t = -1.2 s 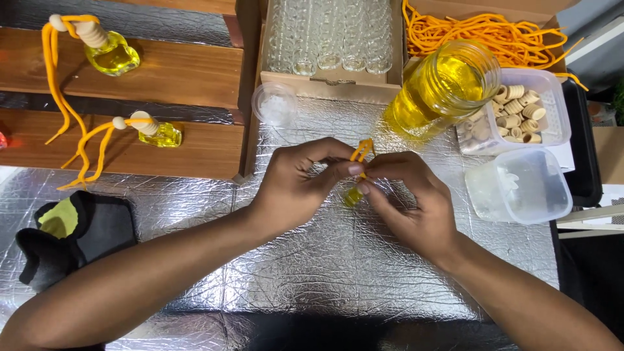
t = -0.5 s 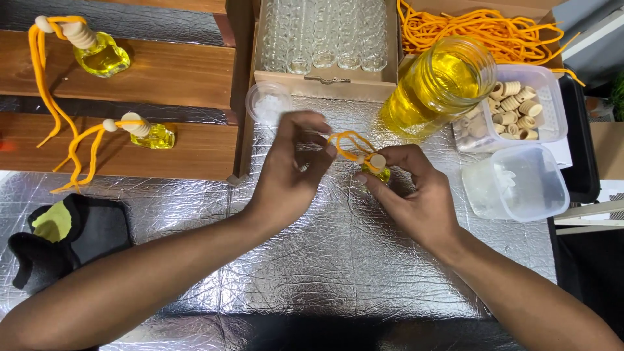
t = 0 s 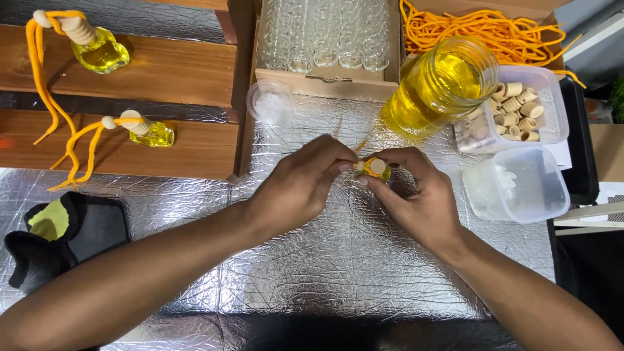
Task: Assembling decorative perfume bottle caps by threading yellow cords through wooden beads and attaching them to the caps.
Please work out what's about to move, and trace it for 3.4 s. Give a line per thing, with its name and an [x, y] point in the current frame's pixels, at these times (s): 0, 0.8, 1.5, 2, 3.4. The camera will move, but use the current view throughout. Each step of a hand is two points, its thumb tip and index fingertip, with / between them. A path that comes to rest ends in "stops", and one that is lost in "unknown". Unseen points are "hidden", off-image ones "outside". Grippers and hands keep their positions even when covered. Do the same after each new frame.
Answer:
small yellow perfume bottle with wooden cap and cord: [375, 170] [375, 170] [376, 171] [375, 162] [356, 134]
left hand: [346, 160]/[359, 162] [352, 166]/[364, 161] [358, 175]/[362, 173] [305, 169]/[343, 149] [335, 193]/[345, 134]
right hand: [365, 179]/[376, 158] [362, 185]/[372, 162] [359, 182]/[370, 161] [368, 171]/[377, 150] [368, 168]/[369, 132]

